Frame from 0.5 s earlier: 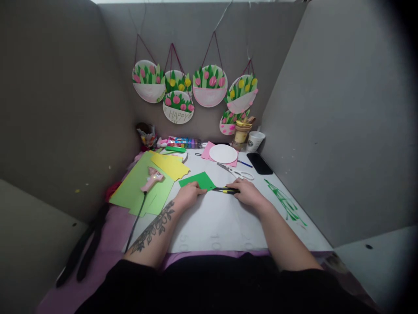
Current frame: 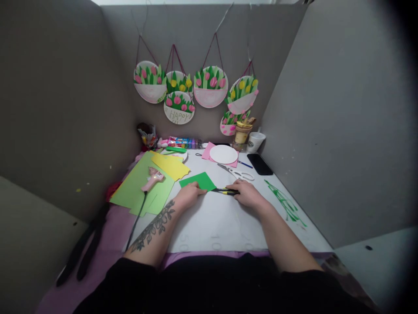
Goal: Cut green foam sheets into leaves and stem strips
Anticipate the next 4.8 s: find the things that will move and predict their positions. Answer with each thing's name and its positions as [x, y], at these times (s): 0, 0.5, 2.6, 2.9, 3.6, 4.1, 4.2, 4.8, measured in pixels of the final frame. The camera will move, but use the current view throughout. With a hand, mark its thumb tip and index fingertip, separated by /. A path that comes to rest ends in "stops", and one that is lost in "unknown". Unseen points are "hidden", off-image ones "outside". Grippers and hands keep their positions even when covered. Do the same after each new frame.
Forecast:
black and yellow utility knife: [227, 191] [223, 193] [216, 197] [216, 198] [214, 200] stops
left hand: [206, 193]/[205, 194] [205, 192]/[203, 194] [193, 197]/[197, 198] stops
right hand: [238, 195]/[225, 188] [235, 197]/[222, 190] [227, 200]/[213, 193] [226, 201]/[212, 194] [225, 204]/[211, 197] [224, 206]/[211, 198] stops

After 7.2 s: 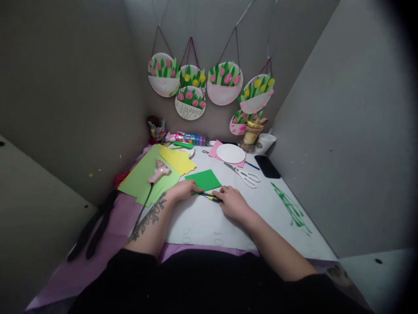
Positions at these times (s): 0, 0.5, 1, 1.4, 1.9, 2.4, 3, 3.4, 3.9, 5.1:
black and yellow utility knife: [214, 199] [211, 198] [211, 198] [212, 199] [210, 201] [244, 178] [239, 178] [254, 184] stops
narrow green foam strip: hidden hidden hidden hidden hidden hidden [210, 189] [219, 184] [218, 181] [207, 177]
left hand: [193, 192]/[203, 192] [194, 191]/[203, 193] [192, 191]/[203, 193] [193, 192]/[203, 193] [194, 192]/[201, 193] [201, 189]/[200, 187] [204, 188]/[202, 190] [213, 186]/[211, 188] [208, 183]/[208, 189] [200, 172]/[196, 176]
right hand: [222, 201]/[212, 193] [219, 201]/[210, 193] [219, 201]/[209, 193] [220, 202]/[210, 194] [218, 204]/[206, 197] [246, 187]/[242, 177] [245, 185]/[243, 175] [217, 185]/[215, 183] [232, 175]/[230, 178] [221, 184]/[221, 182]

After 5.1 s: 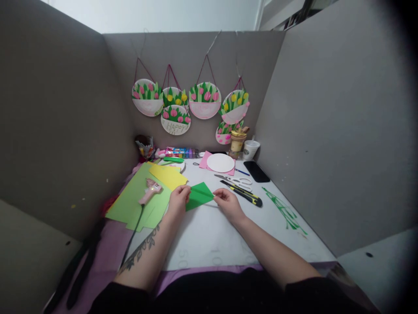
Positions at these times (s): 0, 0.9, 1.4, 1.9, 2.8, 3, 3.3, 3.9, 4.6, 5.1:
white-handled scissors: [233, 181] [233, 181] [233, 181] [231, 173] [210, 198] stops
narrow green foam strip: [199, 191] [189, 187] [188, 186] [186, 177] [179, 178] stops
left hand: [191, 187]/[188, 192] [195, 189]/[191, 195] [193, 189]/[189, 196] [193, 177]/[189, 181] [190, 180]/[184, 181] [191, 181]/[186, 182] stops
right hand: [213, 197]/[214, 194] [224, 187]/[224, 186] [245, 189]/[243, 182] [229, 184]/[231, 184] [211, 216]/[209, 211] stops

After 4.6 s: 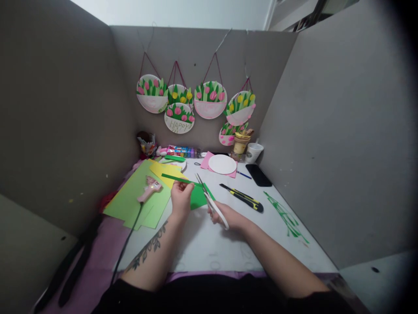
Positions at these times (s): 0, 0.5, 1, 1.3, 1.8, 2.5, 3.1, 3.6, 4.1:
white-handled scissors: [210, 200] [210, 200] [210, 200] [210, 201] [212, 201] [213, 201] [213, 201] [220, 188] [225, 185]
narrow green foam strip: [182, 180] [182, 180] [182, 179] [182, 178] [183, 178] [183, 178] [183, 177] [184, 178] [194, 182]
left hand: [193, 183]/[187, 183] [192, 184]/[187, 182] [192, 184]/[187, 182] [192, 184]/[186, 184] [193, 183]/[186, 185] [193, 184]/[186, 185] [193, 184]/[186, 185] [196, 184]/[192, 186] [206, 190]/[203, 188]
right hand: [214, 220]/[209, 214] [214, 219]/[209, 214] [214, 219]/[211, 215] [214, 220]/[214, 217] [214, 218]/[218, 217] [215, 216]/[220, 215] [218, 217]/[222, 215] [219, 204]/[220, 205] [219, 202]/[218, 199]

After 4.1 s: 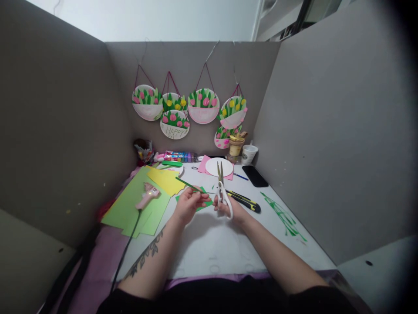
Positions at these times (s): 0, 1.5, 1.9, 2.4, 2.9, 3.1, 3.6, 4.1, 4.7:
white-handled scissors: [221, 188] [213, 196] [209, 203] stops
narrow green foam strip: [191, 187] [182, 181] [177, 184] [178, 184] [179, 184] [179, 184] [179, 182] stops
left hand: [202, 193]/[200, 191] [197, 188]/[193, 191] [190, 185]/[185, 186] [192, 186]/[187, 187] stops
right hand: [216, 205]/[215, 202] [210, 211]/[213, 208] [210, 220]/[208, 216] [209, 219]/[207, 215] [210, 220]/[208, 215] [210, 219]/[208, 215] [211, 220]/[210, 216] [209, 218]/[213, 216] [213, 216]/[216, 215]

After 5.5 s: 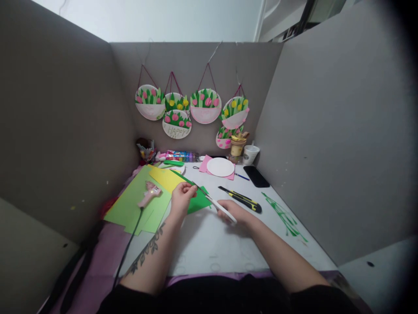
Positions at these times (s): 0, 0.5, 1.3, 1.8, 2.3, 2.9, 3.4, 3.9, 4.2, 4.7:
narrow green foam strip: [186, 180] [188, 180] [190, 180] [191, 181] [191, 183] stops

